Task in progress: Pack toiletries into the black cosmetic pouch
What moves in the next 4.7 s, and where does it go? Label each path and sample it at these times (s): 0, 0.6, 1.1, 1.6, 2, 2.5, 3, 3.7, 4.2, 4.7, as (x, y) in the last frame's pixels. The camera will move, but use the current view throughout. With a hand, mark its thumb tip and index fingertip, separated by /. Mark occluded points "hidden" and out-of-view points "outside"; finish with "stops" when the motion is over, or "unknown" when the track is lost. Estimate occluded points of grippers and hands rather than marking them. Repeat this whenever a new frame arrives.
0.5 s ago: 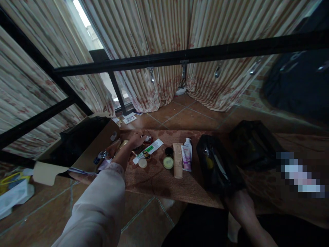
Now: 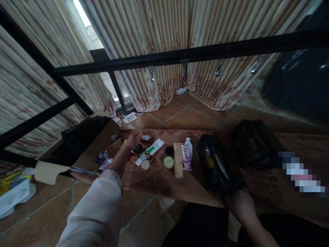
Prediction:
small gold ornate jar: (149, 156) (149, 156) (148, 154) (144, 141) stops
black sachet with gold border: (138, 149) (138, 149) (138, 149) (139, 148) (139, 148) (140, 148) (141, 148) (149, 151) (152, 153) (155, 155)
left hand: (143, 134)/(143, 139) (145, 163)/(143, 154) (151, 155)/(151, 156) (149, 142)/(147, 143) (142, 146)/(143, 140) (141, 152)/(137, 144) (143, 152)/(138, 147) (148, 149)/(146, 153) unknown
right hand: (228, 191)/(226, 186) (227, 190)/(227, 180) (228, 189)/(226, 178) (228, 190)/(227, 183) (228, 191)/(227, 185) (228, 191)/(227, 188) (227, 190)/(226, 185) stops

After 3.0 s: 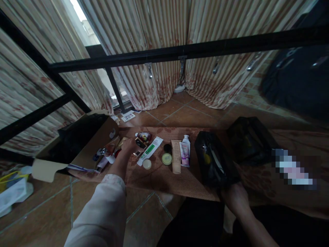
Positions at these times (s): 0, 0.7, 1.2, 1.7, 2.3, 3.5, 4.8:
black sachet with gold border: (139, 145) (147, 148) (150, 150) (153, 152) (148, 150) stops
round cream-colored jar: (147, 164) (147, 164) (147, 164) (147, 164) (147, 164) (140, 157) (140, 157)
left hand: (142, 149)/(137, 144) (146, 146)/(145, 150) unknown

